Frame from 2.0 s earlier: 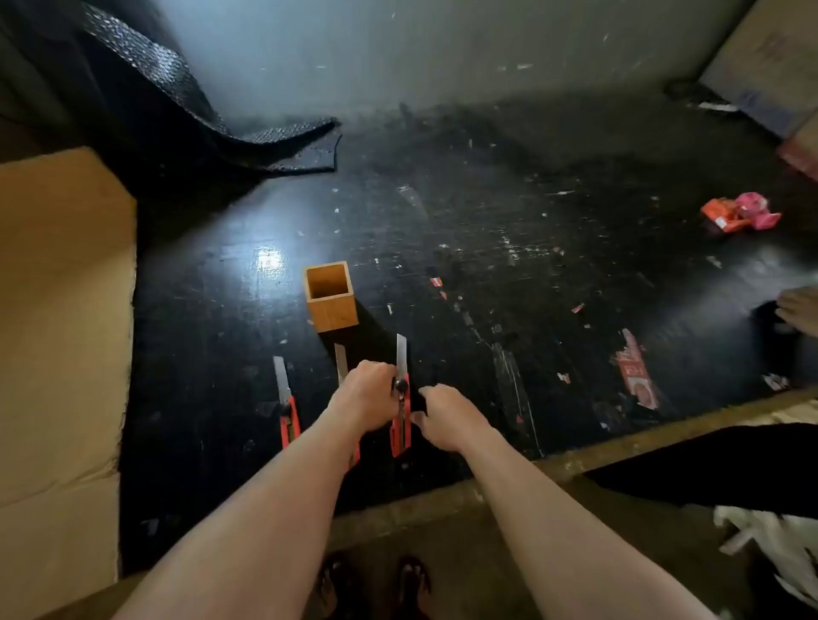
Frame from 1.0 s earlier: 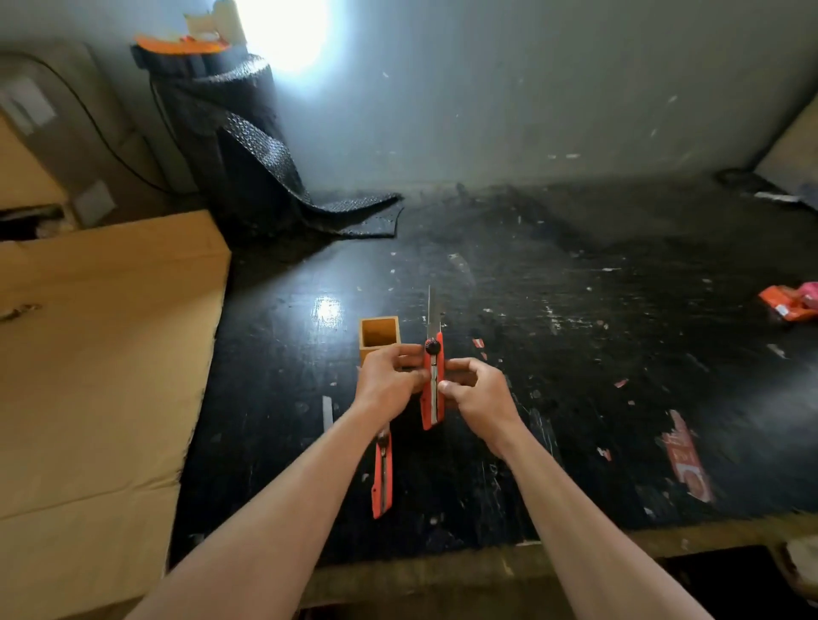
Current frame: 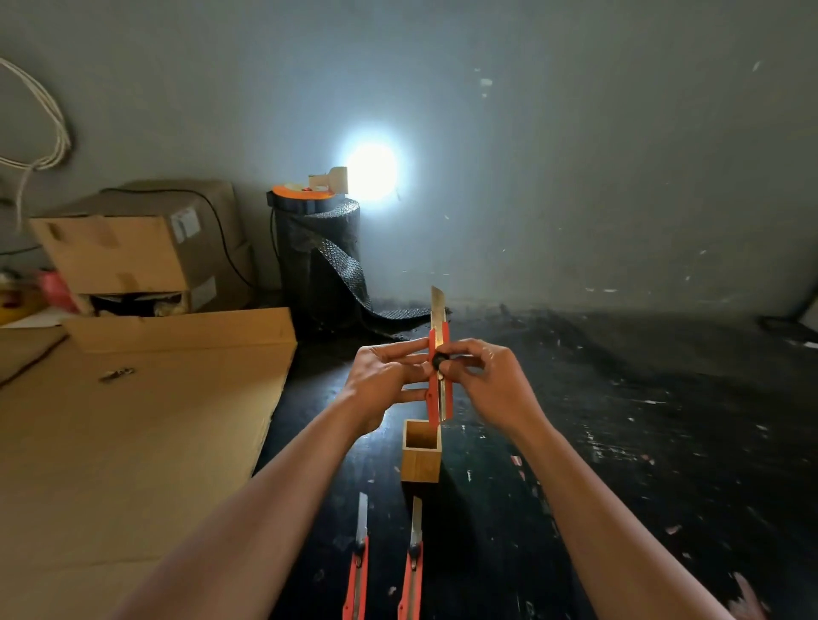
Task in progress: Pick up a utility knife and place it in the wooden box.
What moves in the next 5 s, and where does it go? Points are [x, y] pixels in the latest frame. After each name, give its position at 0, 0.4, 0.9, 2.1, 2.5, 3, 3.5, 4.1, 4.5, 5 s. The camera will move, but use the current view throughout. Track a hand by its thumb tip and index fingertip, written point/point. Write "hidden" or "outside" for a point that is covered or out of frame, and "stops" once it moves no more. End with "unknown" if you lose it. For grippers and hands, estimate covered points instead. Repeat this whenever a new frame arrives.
orange utility knife: [440, 367] [432, 365] [429, 354] [433, 347] [432, 347] [433, 363] [437, 382] [430, 437] stops
left hand: [430, 371]/[437, 346] [422, 366]/[429, 343] [421, 353]/[419, 325] [422, 345]/[421, 313] [423, 343]/[422, 312] [424, 365]/[424, 331] [421, 400]/[408, 380] [422, 445]/[410, 418] [421, 442]/[412, 420] [409, 477]/[401, 456]
right hand: [443, 360]/[438, 351] [438, 377]/[432, 367] [431, 387]/[427, 368] [430, 383]/[430, 364] [431, 382]/[427, 365] [438, 357]/[447, 332] [437, 363]/[441, 357] [431, 414]/[428, 413] [435, 408]/[438, 398] [435, 456]/[438, 444]

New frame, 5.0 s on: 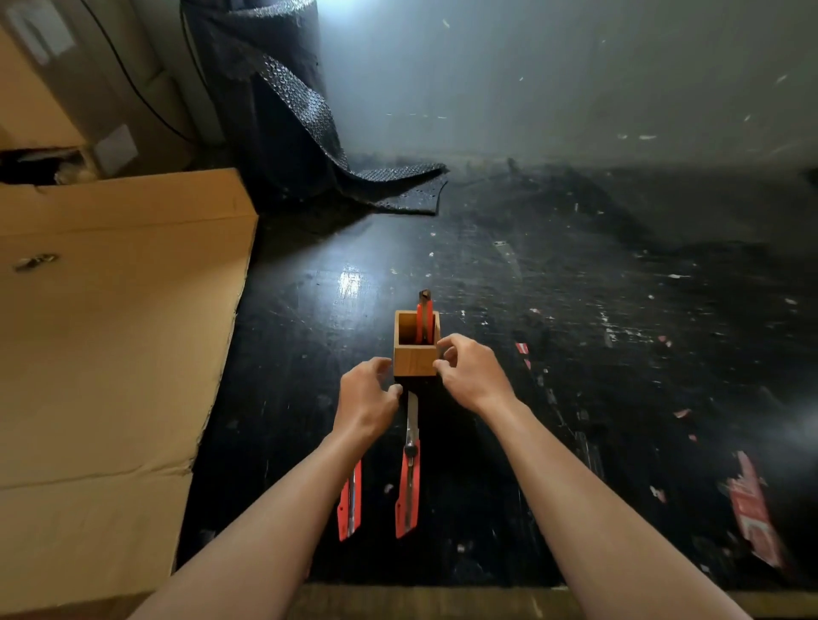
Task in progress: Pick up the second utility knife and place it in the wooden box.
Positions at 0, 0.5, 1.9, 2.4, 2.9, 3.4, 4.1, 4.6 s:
orange utility knife: [409, 473] [410, 474] [445, 301] [435, 303] [433, 287] [436, 271] [434, 274] [428, 273]
left hand: [402, 384]/[393, 359] [406, 472]/[405, 449] [432, 316]/[438, 278] [421, 308]/[430, 266] [418, 280]/[423, 241] [421, 264]/[418, 214] [417, 269]/[412, 214] [412, 266]/[410, 214]
right hand: [434, 360]/[437, 344] [418, 476]/[414, 459] [450, 276]/[445, 254] [439, 305]/[438, 285] [439, 336]/[435, 318] [430, 326]/[437, 297] [435, 335]/[428, 304] [436, 331]/[426, 310]

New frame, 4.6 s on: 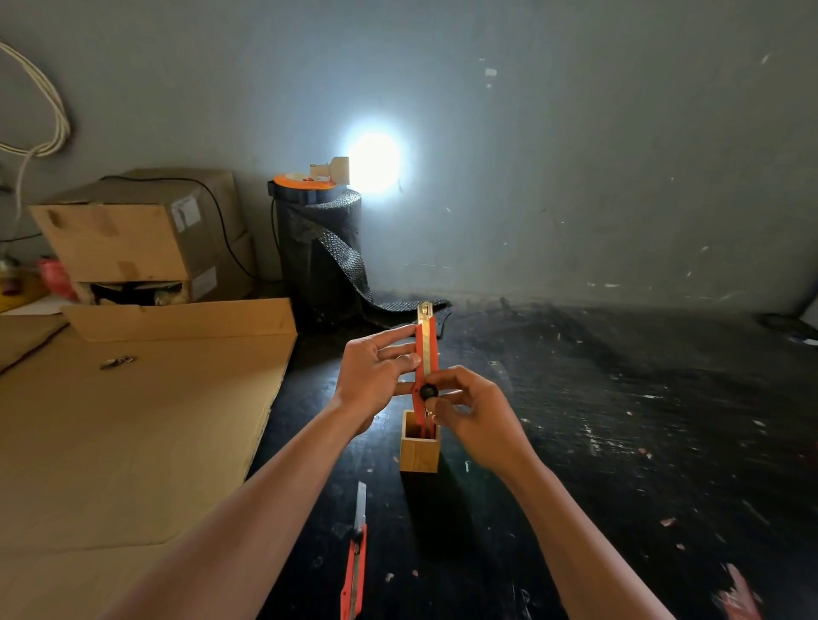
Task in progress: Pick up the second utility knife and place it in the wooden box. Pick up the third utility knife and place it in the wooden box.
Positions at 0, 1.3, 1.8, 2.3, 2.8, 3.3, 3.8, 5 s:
orange utility knife: [426, 362] [423, 386] [412, 414] [417, 414] [418, 414] [418, 414] [418, 414] hidden
orange utility knife: [355, 559] [355, 559] [355, 559] [355, 559] [355, 559] [359, 559] [386, 485] [433, 387]
left hand: [416, 357]/[416, 327] [411, 415]/[398, 389] [409, 436]/[405, 409] [401, 430]/[394, 416] [354, 513]/[352, 493] [351, 568]/[352, 546] [375, 499]/[383, 478] [423, 395]/[428, 369]
right hand: [430, 399]/[423, 383] [425, 368]/[427, 366] [415, 399]/[415, 398] [419, 397]/[422, 389] [380, 494]/[381, 481] [365, 575]/[361, 559] [389, 508]/[390, 490] [432, 423]/[429, 408]

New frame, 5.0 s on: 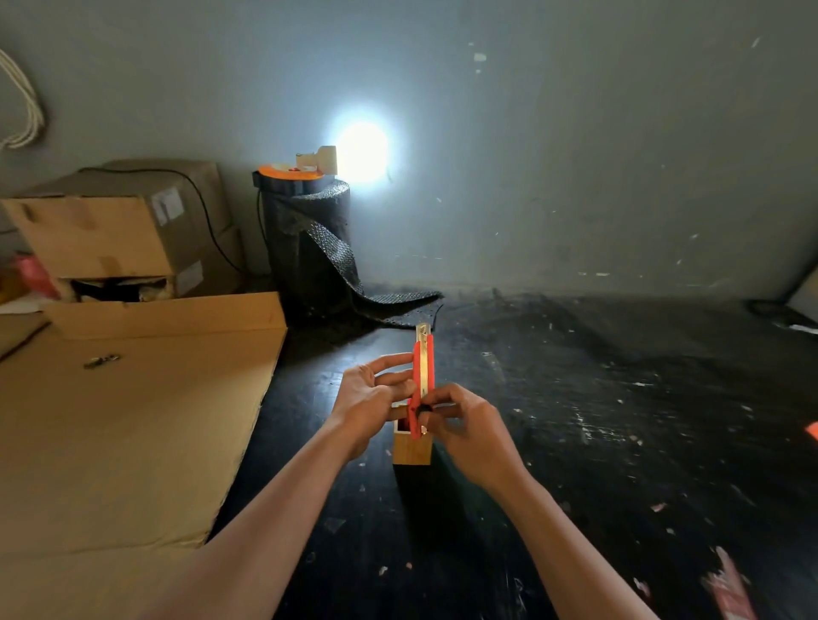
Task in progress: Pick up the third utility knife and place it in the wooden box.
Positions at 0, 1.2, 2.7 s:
right hand: [423, 417]/[420, 402] [420, 419]/[424, 395] [426, 368]/[431, 354]

